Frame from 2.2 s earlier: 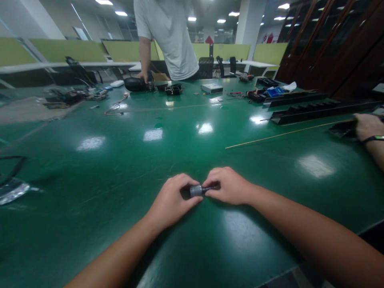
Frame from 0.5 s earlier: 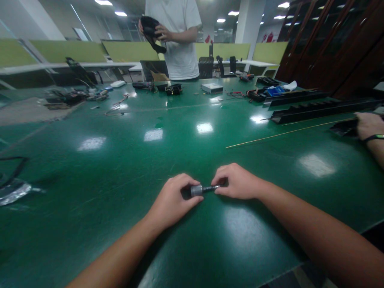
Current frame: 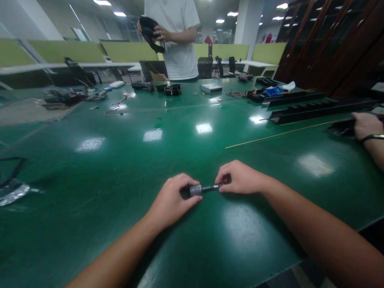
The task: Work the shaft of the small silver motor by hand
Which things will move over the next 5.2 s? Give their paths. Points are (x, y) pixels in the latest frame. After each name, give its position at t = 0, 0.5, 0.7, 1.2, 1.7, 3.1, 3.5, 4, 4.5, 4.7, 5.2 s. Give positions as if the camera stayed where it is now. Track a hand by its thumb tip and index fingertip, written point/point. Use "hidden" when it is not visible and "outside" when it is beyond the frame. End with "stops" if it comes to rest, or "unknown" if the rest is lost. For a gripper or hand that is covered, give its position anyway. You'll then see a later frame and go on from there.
right hand: (221, 191)/(216, 188) (225, 189)/(219, 186) (217, 192)/(213, 188) (207, 193)/(203, 190) (208, 194)/(204, 191) (219, 192)/(216, 189) (226, 190)/(223, 186) (213, 193)/(211, 190) (206, 194)/(204, 191) stops

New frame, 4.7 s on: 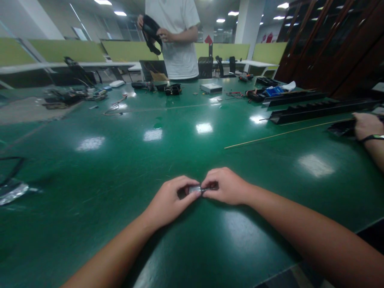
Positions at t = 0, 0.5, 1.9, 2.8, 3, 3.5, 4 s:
right hand: (204, 195)/(202, 191) (207, 195)/(204, 192) (220, 191)/(217, 188) (220, 192)/(217, 187) (212, 194)/(210, 190) (203, 196)/(202, 192) (207, 195)/(204, 192)

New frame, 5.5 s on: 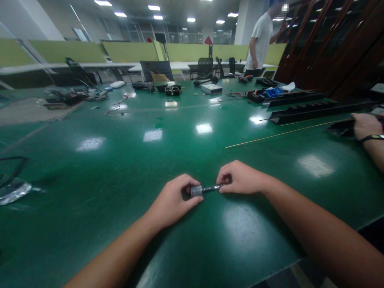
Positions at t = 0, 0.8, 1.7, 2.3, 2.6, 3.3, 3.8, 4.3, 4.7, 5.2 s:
right hand: (221, 192)/(219, 188) (222, 193)/(219, 189) (207, 195)/(204, 193) (206, 194)/(204, 191) (207, 194)/(205, 191) (216, 193)/(215, 190) (223, 191)/(221, 187) (222, 193)/(220, 188) (213, 194)/(212, 190) (206, 194)/(204, 192)

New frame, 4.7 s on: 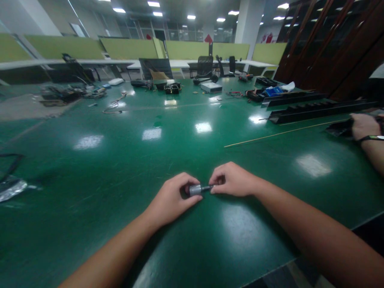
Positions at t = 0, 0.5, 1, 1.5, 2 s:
right hand: (211, 193)/(210, 189) (204, 193)/(202, 191) (205, 194)/(202, 191) (206, 194)/(204, 191) (212, 194)/(210, 190)

